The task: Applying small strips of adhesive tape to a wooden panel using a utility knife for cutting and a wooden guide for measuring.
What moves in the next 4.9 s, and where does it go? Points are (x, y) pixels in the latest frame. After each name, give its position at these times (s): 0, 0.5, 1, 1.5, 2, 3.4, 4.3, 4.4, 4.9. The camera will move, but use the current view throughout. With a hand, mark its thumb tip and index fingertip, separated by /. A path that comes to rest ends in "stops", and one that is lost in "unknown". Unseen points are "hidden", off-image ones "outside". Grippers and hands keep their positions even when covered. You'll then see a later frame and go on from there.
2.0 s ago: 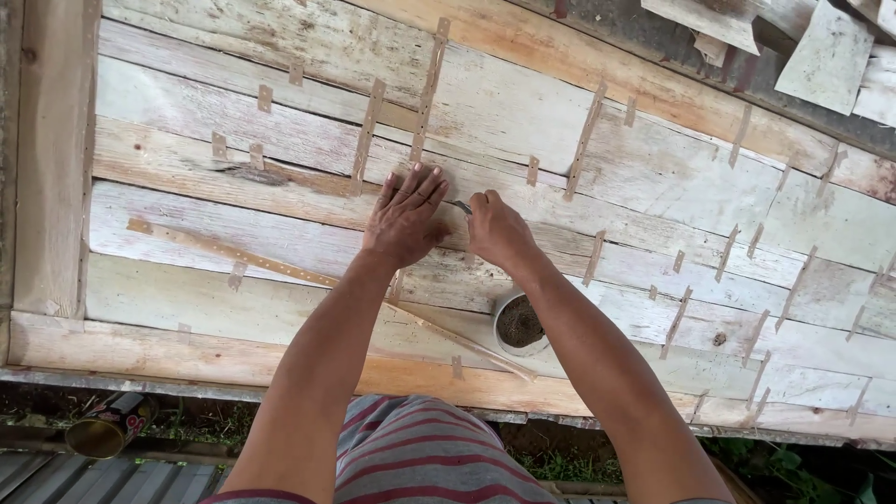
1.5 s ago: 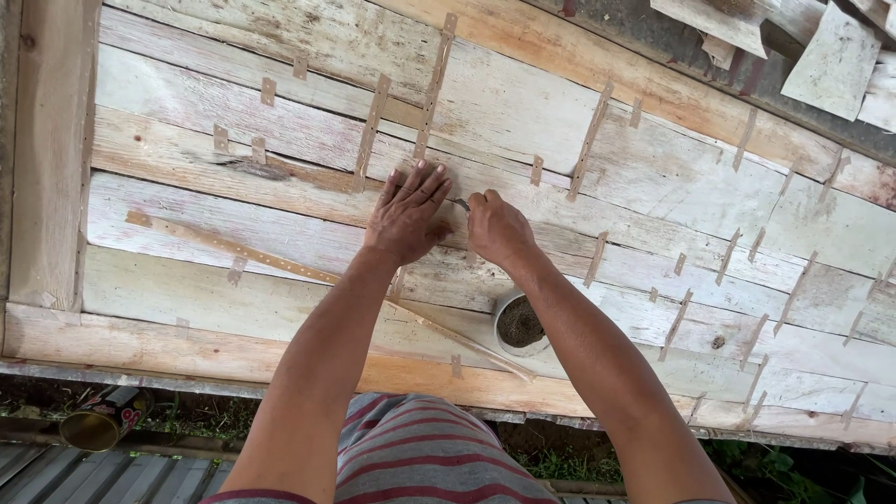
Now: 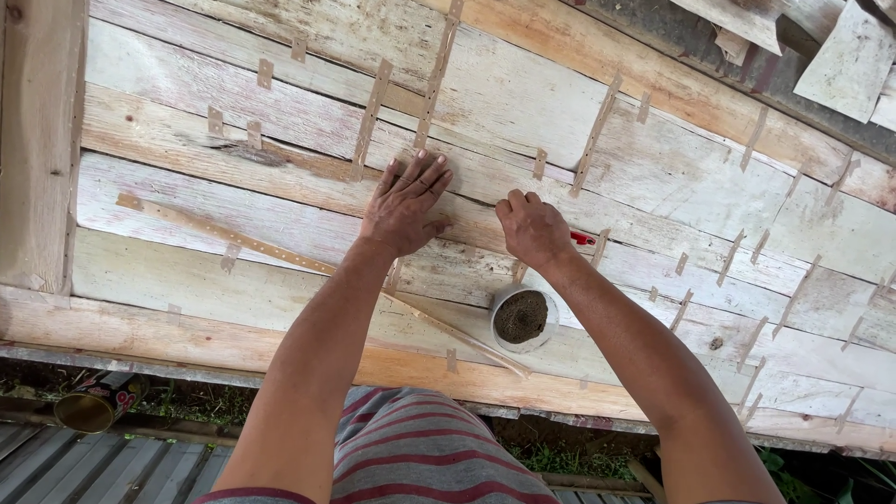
red utility knife: (563, 234) (578, 222) (590, 224) (518, 214) (502, 211) (461, 258) (453, 248) (453, 245) (461, 248)
left hand: (451, 225)/(452, 171) (452, 226)/(455, 174) (453, 226)/(457, 176) (451, 225)/(456, 173) (448, 229)/(459, 185) (448, 229)/(463, 202) stops
right hand: (510, 219)/(509, 215) (520, 214)/(519, 210) (530, 214)/(529, 210) (484, 203)/(491, 202) (476, 208)/(482, 201) (481, 223)/(476, 223) (485, 219)/(476, 218) (486, 217)/(479, 216) (494, 222)/(485, 221)

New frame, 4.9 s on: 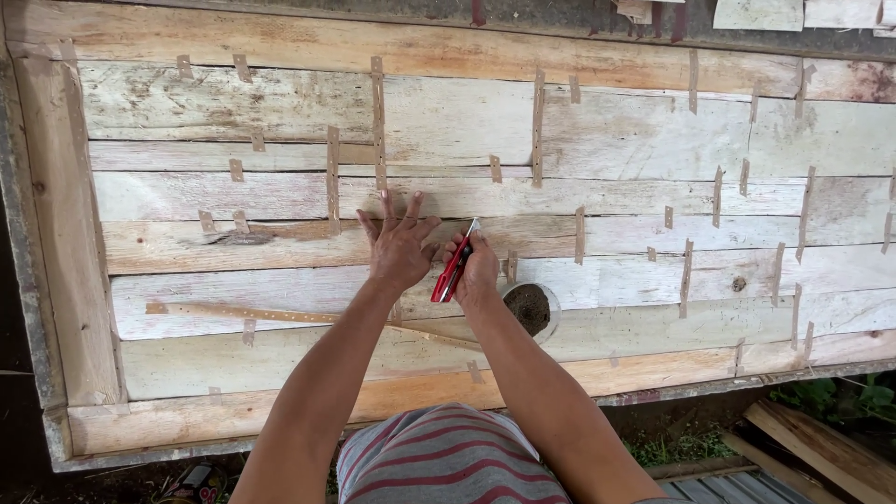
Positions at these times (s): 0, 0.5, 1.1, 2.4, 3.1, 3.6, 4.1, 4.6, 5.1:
red utility knife: (454, 263) (460, 265) (501, 219) (513, 242) (582, 272) (687, 99) (734, 112) (740, 259) (733, 342)
thin wood splinter: hidden hidden (477, 216) (484, 223) (555, 234) (704, 36) outside hidden hidden
left hand: (439, 246)/(440, 224) (467, 226)/(463, 212) (469, 207)/(467, 208) (483, 216)/(487, 216) (505, 247)/(507, 243) (642, 144)/(624, 118) (651, 184)/(648, 141) (671, 272)/(661, 231) (695, 344)/(680, 302)
right hand: (476, 231)/(467, 232) (480, 232)/(469, 233) (500, 225)/(500, 221) (479, 234)/(479, 232) (555, 256)/(557, 253) (683, 58)/(678, 63) (733, 80)/(741, 80) (749, 230)/(739, 223) (745, 312)/(735, 306)

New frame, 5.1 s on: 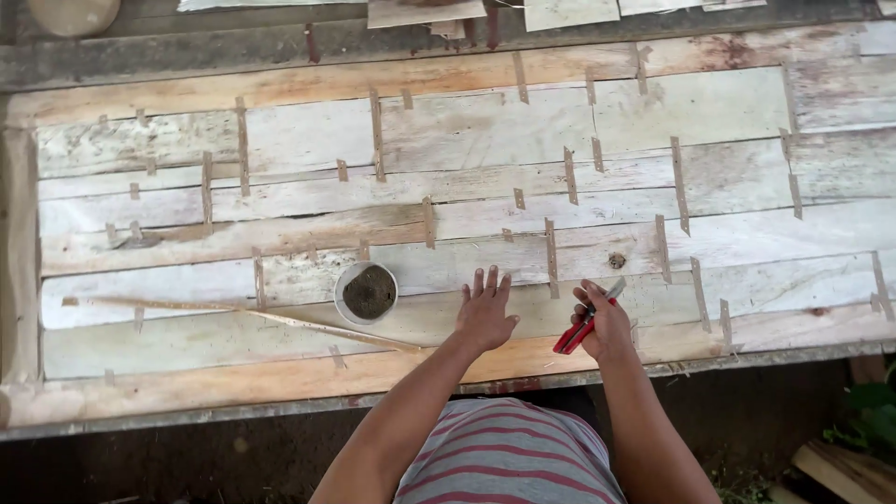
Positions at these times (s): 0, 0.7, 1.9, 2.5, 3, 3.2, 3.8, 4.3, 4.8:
red utility knife: (585, 321) (776, 208) (783, 32) (726, 138) (608, 253) (552, 283) (463, 262) (358, 222) (346, 207)
pale wood veneer strip: hidden hidden (727, 28) (664, 130) (539, 239) (487, 274) (393, 268) (310, 234) (302, 215)
left hand: (517, 315)/(507, 277) (722, 202)/(698, 164) (693, 39)/(701, 25) (639, 136)/(628, 122) (510, 238)/(501, 225) (451, 271)/(445, 263) (351, 282)/(348, 273) (282, 242)/(277, 240) (273, 221)/(270, 221)
right hand: (588, 286)/(585, 283) (773, 175)/(765, 175) (765, 25)/(766, 18) (701, 127)/(698, 132) (576, 246)/(574, 243) (521, 277)/(520, 271) (429, 261)/(433, 256) (337, 228)/(348, 229) (327, 213)/(341, 219)

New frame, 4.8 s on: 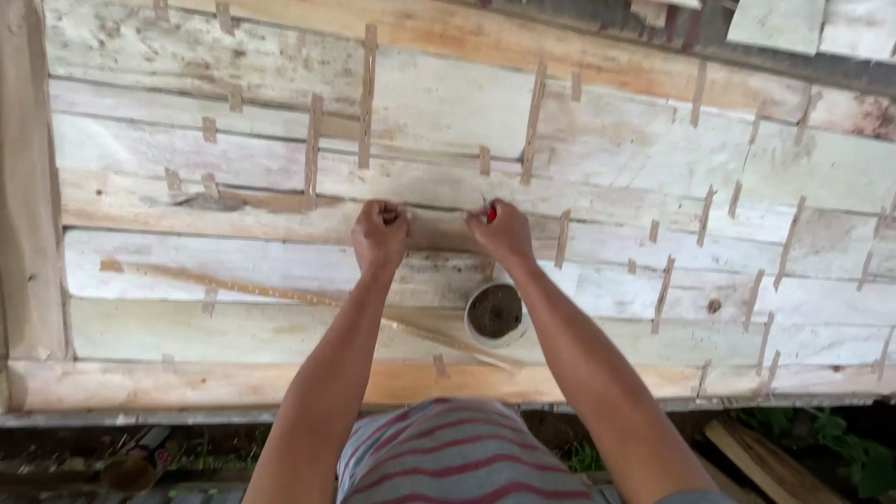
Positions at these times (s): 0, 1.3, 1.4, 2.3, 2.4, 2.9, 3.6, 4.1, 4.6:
red utility knife: (490, 214) (485, 213) (484, 211) (484, 240) (485, 252) (469, 313) (442, 325) (426, 305) (427, 317)
pale wood veneer strip: (437, 213) (438, 215) (438, 216) (419, 227) (421, 236) (397, 282) (378, 299) (378, 275) (377, 270)
left hand: (405, 216)/(396, 213) (411, 219)/(397, 211) (411, 219)/(397, 211) (385, 227)/(391, 219) (381, 234)/(386, 226) (360, 268)/(362, 258) (346, 288)/(341, 275) (394, 278)/(396, 282) (387, 273)/(393, 277)
right hand: (467, 217)/(478, 225) (467, 219)/(479, 216) (466, 219)/(479, 218) (459, 229)/(458, 232) (454, 234)/(454, 237) (433, 296)/(435, 299) (412, 304)/(413, 304) (408, 302)/(411, 309) (413, 288)/(413, 291)

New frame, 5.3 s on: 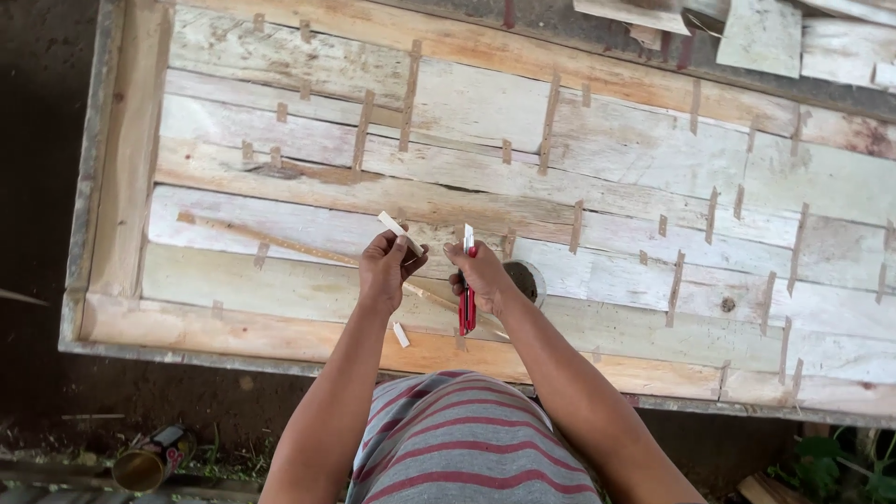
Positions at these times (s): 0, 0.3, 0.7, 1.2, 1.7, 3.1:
red utility knife: (468, 281) (437, 313) (402, 356) (393, 373) (392, 371) (381, 372)
pale wood veneer strip: (400, 234) (364, 277) (344, 367) (360, 376) stops
left hand: (402, 237)/(406, 230) (363, 280)/(365, 279) (339, 366)/(342, 366) (357, 378)/(357, 380) (360, 380)/(359, 382) (349, 381)/(341, 378)
right hand: (447, 250)/(454, 251) (414, 297)/(416, 295) (376, 354)/(384, 355) (380, 381)/(385, 370) (380, 378)/(384, 369) (368, 374)/(377, 367)

